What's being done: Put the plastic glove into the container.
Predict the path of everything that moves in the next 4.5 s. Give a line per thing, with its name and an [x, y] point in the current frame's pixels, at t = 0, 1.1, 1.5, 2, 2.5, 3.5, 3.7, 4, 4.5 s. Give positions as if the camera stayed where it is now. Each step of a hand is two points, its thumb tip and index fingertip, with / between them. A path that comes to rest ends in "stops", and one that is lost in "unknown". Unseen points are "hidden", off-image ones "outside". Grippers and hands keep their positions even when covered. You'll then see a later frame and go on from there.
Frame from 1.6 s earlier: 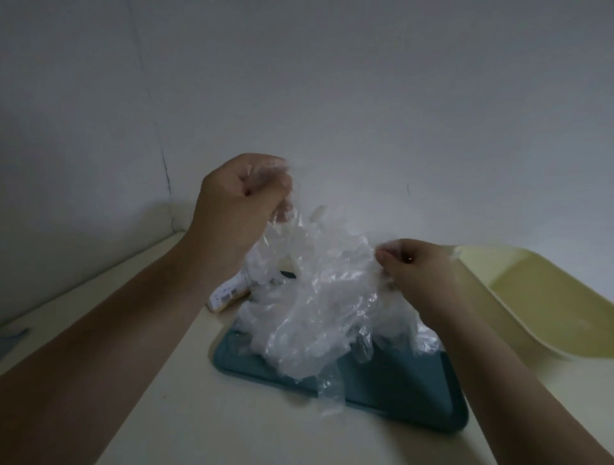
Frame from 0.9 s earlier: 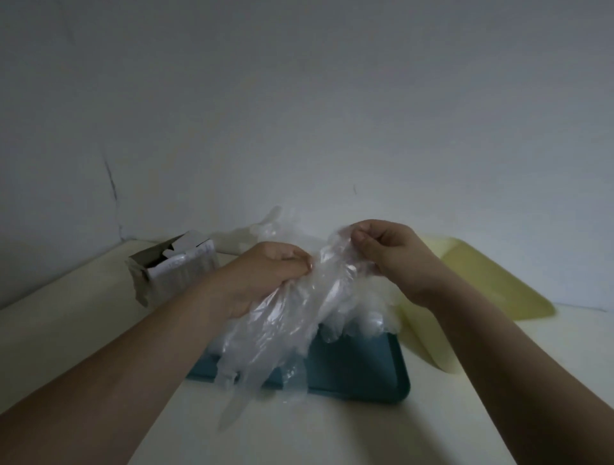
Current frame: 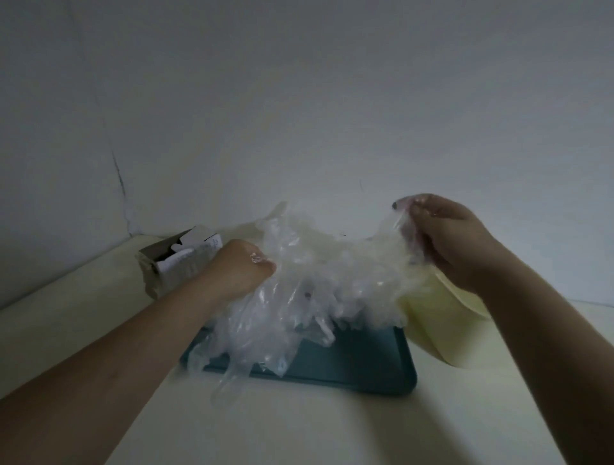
clear plastic glove: [321, 278] [385, 268] [414, 269] [471, 266] [438, 269] hidden hidden hidden hidden
clear plastic glove: hidden hidden hidden hidden hidden [322, 369] [313, 356] [285, 292] [299, 291]
left hand: [272, 264]/[262, 271] [363, 216]/[373, 218] [402, 207]/[405, 207] [442, 220]/[445, 214] [443, 221]/[431, 209] [333, 390]/[324, 364] [314, 379]/[305, 381] [277, 263]/[285, 274] [284, 262]/[299, 271]
right hand: [413, 211]/[396, 212] [429, 185]/[422, 193] [463, 225]/[458, 230] [500, 228]/[489, 209] [442, 281]/[430, 264] [336, 315]/[331, 328] [327, 315]/[316, 317] [314, 266]/[305, 272] [322, 275]/[331, 283]

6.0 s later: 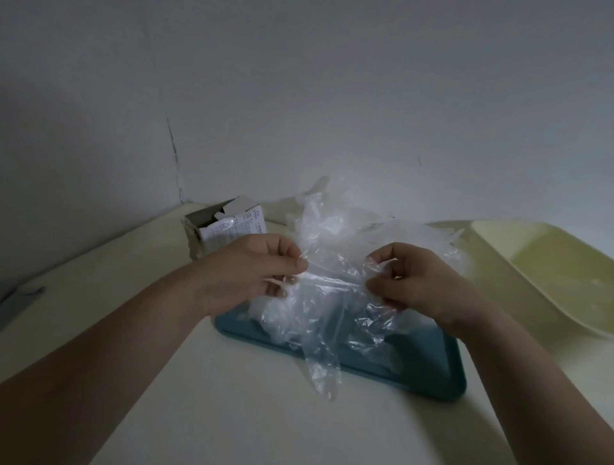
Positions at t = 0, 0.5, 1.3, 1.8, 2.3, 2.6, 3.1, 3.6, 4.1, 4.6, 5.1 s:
clear plastic glove: [334, 307] [332, 330] [352, 360] [325, 283] [342, 311] [346, 276] [405, 337] [483, 294] [473, 303] outside outside
left hand: [308, 269]/[301, 267] [331, 263]/[339, 249] [287, 225]/[286, 234] [305, 271]/[315, 266] [329, 278]/[343, 277] [335, 289]/[334, 287] [392, 246]/[371, 219] [417, 250]/[385, 239] [383, 231]/[370, 234] [515, 205]/[507, 191] [533, 235]/[536, 215]
right hand: [370, 287]/[371, 268] [341, 291]/[334, 288] [335, 308]/[351, 327] [374, 270]/[354, 265] [383, 307]/[371, 297] [390, 272]/[377, 267] [409, 276]/[395, 273] [513, 257]/[507, 259] [498, 268]/[495, 268] [589, 258]/[575, 259] [578, 235]/[559, 223]

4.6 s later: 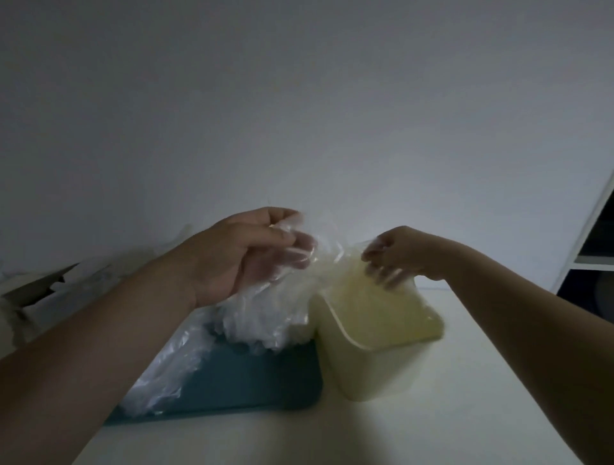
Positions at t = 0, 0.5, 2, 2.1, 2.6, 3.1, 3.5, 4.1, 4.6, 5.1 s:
clear plastic glove: [350, 283] [369, 295] hidden hidden [373, 310] stops
clear plastic glove: hidden hidden [263, 289] [263, 289] [217, 278] [187, 277] [210, 281] [190, 365] [214, 368] [229, 370]
left hand: [295, 242]/[299, 230] [336, 255]/[338, 239] [240, 290]/[246, 289] [230, 279]/[238, 279] [156, 253]/[168, 254] [174, 247]/[170, 256] [195, 289]/[193, 290] [199, 302]/[199, 304] [193, 292]/[192, 296] [230, 316]/[231, 319]
right hand: [375, 263]/[369, 266] [373, 247]/[364, 240] [302, 296]/[305, 280] [277, 295]/[276, 265] [262, 295]/[264, 288] [167, 304]/[191, 243] [230, 272]/[229, 281] [230, 268]/[246, 247] [227, 327]/[248, 356] [200, 356]/[210, 318]

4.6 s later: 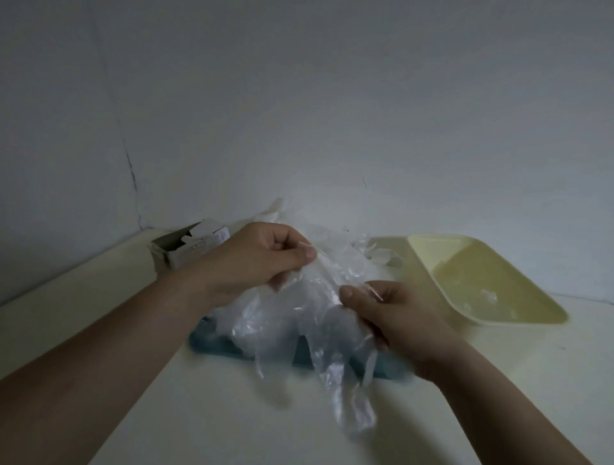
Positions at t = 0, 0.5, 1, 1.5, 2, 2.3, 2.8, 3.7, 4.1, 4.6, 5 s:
clear plastic glove: [326, 326] [342, 330] [349, 345] [331, 337] [315, 269] [336, 294] [357, 280] [462, 264] [481, 292] [483, 302] [483, 302]
left hand: [312, 254]/[308, 258] [346, 281]/[345, 284] [289, 281]/[281, 273] [260, 286]/[257, 302] [285, 234]/[288, 242] [307, 223]/[313, 251] [332, 243]/[330, 250] [438, 222]/[446, 216] [445, 232]/[446, 223] [373, 245]/[379, 240] [346, 271]/[341, 249]
right hand: [343, 290]/[359, 321] [322, 311]/[327, 280] [336, 289]/[334, 308] [319, 286]/[320, 308] [321, 262]/[311, 265] [340, 249]/[336, 257] [390, 231]/[382, 241] [482, 236]/[476, 221] [450, 266]/[446, 249] [440, 284]/[449, 273] [363, 270]/[359, 247]

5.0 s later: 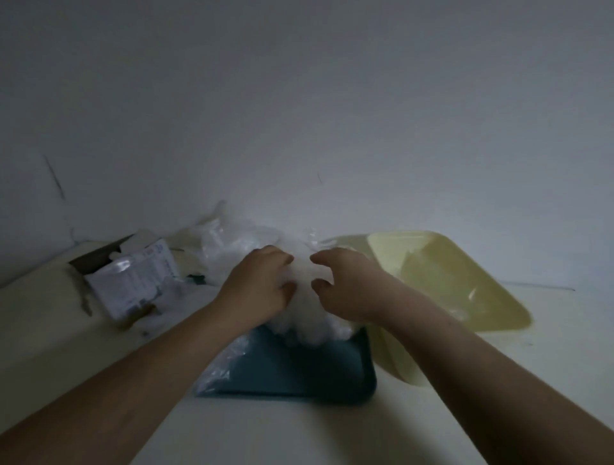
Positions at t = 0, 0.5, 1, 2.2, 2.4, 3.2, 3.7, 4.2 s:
clear plastic glove: [305, 273] [258, 252] [257, 264] [251, 252] [255, 253] [250, 301] [257, 330] [262, 367]
left hand: [297, 281]/[292, 255] [237, 263]/[233, 248] [256, 259]/[249, 261] [248, 275]/[242, 271] [226, 237]/[227, 246] [228, 254]/[235, 257] [214, 300]/[215, 288] [215, 283]/[215, 291]
right hand: [312, 282]/[309, 254] [277, 272]/[294, 242] [241, 274]/[249, 235] [281, 239]/[271, 252] [288, 244]/[278, 256] [265, 262]/[272, 272] [259, 266]/[265, 284] [242, 303]/[254, 316]

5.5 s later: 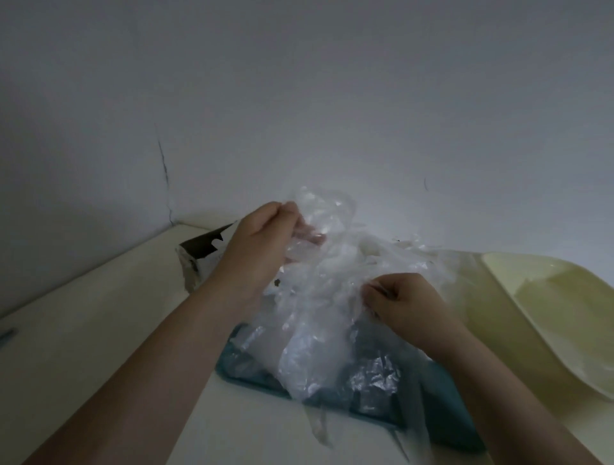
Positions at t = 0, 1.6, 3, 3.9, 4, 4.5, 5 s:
clear plastic glove: [355, 326] [431, 291] [603, 278] [537, 307] [534, 305] [583, 339] [583, 339]
left hand: [291, 206]/[306, 231] [340, 284]/[340, 284] [563, 242]/[562, 235] [519, 239]/[522, 221] [508, 246]/[513, 233] [350, 300]/[359, 295] [321, 295]/[323, 301]
right hand: [367, 288]/[392, 309] [465, 244]/[451, 257] [599, 249]/[585, 245] [525, 358]/[506, 333] [531, 349]/[519, 331] [413, 296]/[402, 292] [354, 313]/[359, 282]

